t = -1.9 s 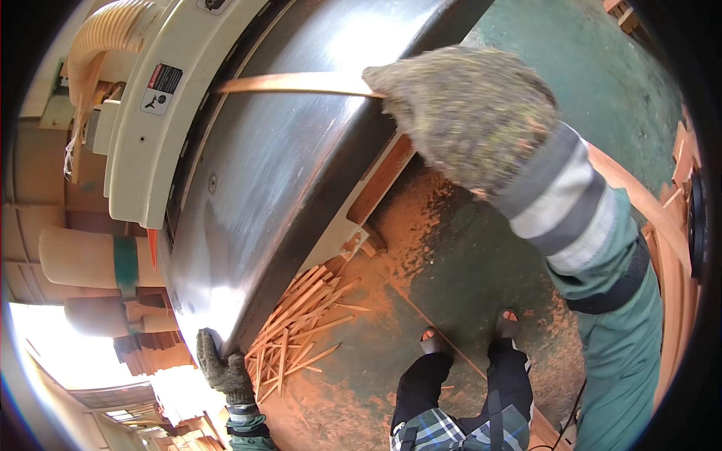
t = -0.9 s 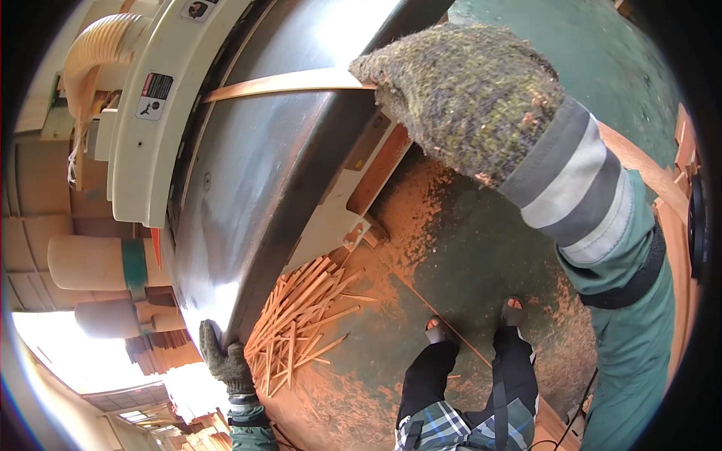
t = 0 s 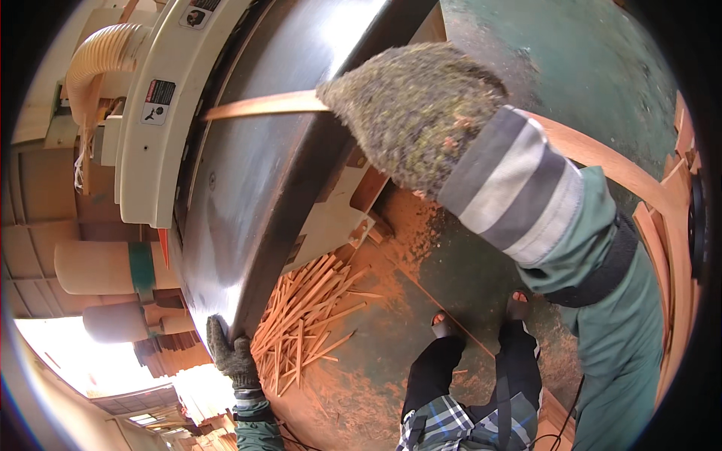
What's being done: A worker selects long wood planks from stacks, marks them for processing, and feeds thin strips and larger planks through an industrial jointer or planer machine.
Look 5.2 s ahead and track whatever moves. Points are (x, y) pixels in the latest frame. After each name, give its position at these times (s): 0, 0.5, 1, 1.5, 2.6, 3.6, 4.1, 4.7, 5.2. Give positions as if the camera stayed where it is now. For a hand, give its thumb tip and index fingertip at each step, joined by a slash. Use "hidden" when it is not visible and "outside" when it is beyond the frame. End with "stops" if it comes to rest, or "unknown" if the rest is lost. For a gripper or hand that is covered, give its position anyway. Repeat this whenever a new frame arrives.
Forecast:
thin wood strip: (318, 101) (323, 87) (495, 110) (372, 60) (363, 65) (542, 207) (552, 210) (556, 188) (642, 150)
left hand: (240, 339)/(213, 321) (239, 340)/(211, 323) (240, 337)/(210, 323) (239, 338)/(209, 322) (239, 340)/(212, 323) (229, 337)/(204, 321) (229, 336)/(204, 322) (240, 333)/(212, 319) (303, 371)/(264, 352)
right hand: (351, 107)/(340, 95) (367, 103)/(357, 84) (384, 103)/(369, 78) (386, 116)/(371, 91) (458, 118)/(436, 75) (545, 293)/(549, 274) (552, 287)/(557, 268) (556, 288)/(562, 261) (624, 330)/(640, 292)

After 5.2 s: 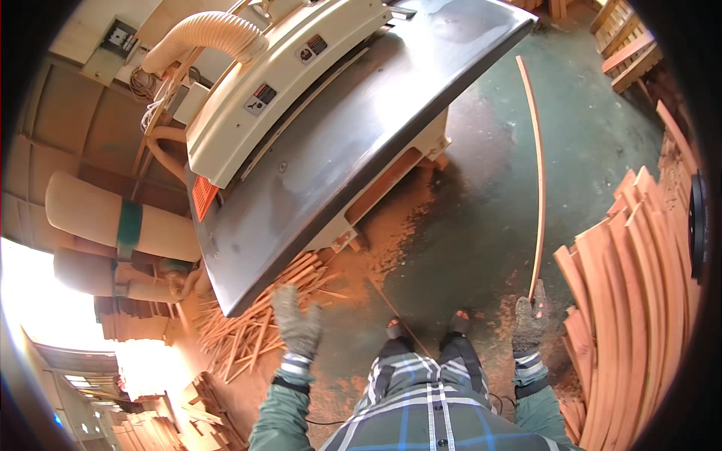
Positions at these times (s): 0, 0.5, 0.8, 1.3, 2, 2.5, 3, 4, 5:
thin wood strip: (541, 203) (578, 108) (614, 53) (629, 42) (450, 11) (498, 51) (540, 41) hidden hidden
left hand: (317, 305)/(294, 286) (446, 299)/(445, 284) (476, 209)/(475, 198) (504, 119)/(502, 114) (533, 43)/(513, 40) (498, 42)/(500, 43) (557, 79)/(547, 70) (620, 131)/(611, 140) (637, 107)/(635, 108)
right hand: (524, 300)/(538, 282) (566, 224)/(580, 202) (595, 138)/(605, 125) (609, 62)/(617, 59) (519, 15)/(505, 5) (517, 22)/(499, 16) (531, 12)/(516, 27) (597, 139)/(592, 160) (644, 91)/(647, 104)

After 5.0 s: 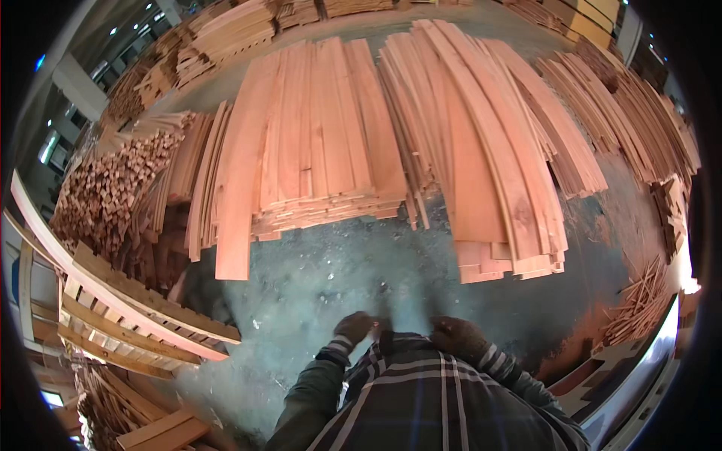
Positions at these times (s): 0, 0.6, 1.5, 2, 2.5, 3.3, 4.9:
long wide wood plank: (312, 113) (312, 113) (312, 113) (312, 113) (312, 113) (295, 138) (340, 158)
left hand: (372, 323)/(371, 325) (332, 356)/(332, 358) (284, 253)/(285, 252) (273, 234)/(274, 237) (292, 213)/(293, 216) (281, 195)/(291, 202) (314, 247)/(315, 246)
right hand: (439, 336)/(440, 319) (367, 304)/(376, 298) (334, 236)/(337, 235) (363, 263)/(373, 268) (354, 249)/(357, 257) (369, 262)/(369, 264) (367, 282)/(381, 271)

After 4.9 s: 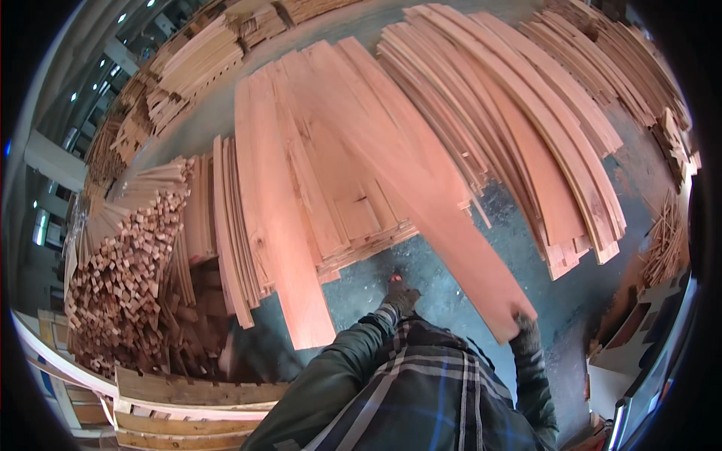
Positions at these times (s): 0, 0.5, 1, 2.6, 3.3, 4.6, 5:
long wide wood plank: (400, 180) (408, 215) (397, 232) (615, 423) (614, 437) hidden hidden
left hand: (418, 294)/(414, 291) (395, 283)/(394, 277) (395, 238)/(389, 234) (603, 417)/(600, 427) (601, 431)/(598, 433) (590, 441)/(591, 436) outside
right hand: (505, 321)/(512, 305) (542, 407)/(530, 397) (518, 443)/(524, 441) outside outside outside outside

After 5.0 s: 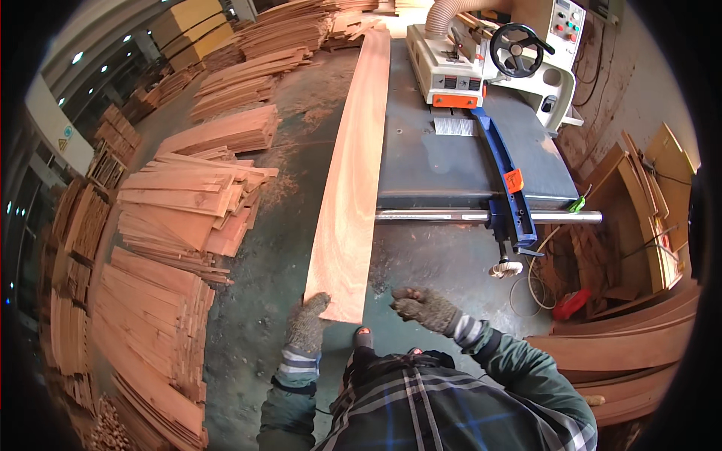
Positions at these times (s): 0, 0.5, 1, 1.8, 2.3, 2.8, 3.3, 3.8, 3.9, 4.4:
long wide wood plank: (357, 163) (364, 184) (360, 218) (396, 268) (412, 258) (402, 177) (404, 151) (400, 150) stops
left hand: (323, 297)/(324, 291) (353, 354)/(332, 344) (351, 343)/(375, 347) (371, 379)/(391, 378) (391, 399)/(395, 391) (388, 295)/(394, 294) (385, 267)/(391, 271) (383, 271)/(387, 271) stops
right hand: (402, 302)/(391, 299) (330, 341)/(354, 291) (345, 369)/(377, 322) (453, 396)/(448, 393) (480, 394)/(482, 395) (500, 312)/(496, 314) (537, 254)/(528, 256) (535, 257)/(528, 259) (527, 263)/(506, 268) (518, 266)/(508, 265)

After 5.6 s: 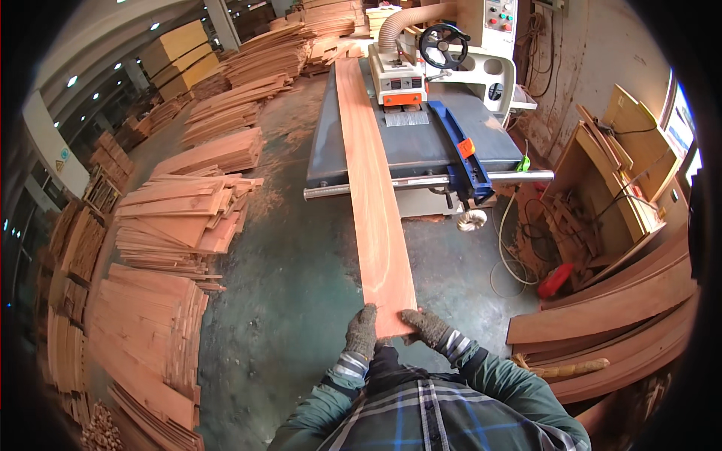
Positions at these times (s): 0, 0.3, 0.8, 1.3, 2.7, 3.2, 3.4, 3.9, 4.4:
long wide wood plank: (371, 186) (380, 219) (366, 275) (375, 349) outside outside outside outside outside
left hand: (371, 305)/(376, 307) (385, 352)/(383, 352) (363, 397)/(367, 391) outside outside outside outside outside outside
right hand: (404, 321)/(400, 316) (408, 360)/(408, 365) (392, 405)/(387, 400) outside outside outside unknown

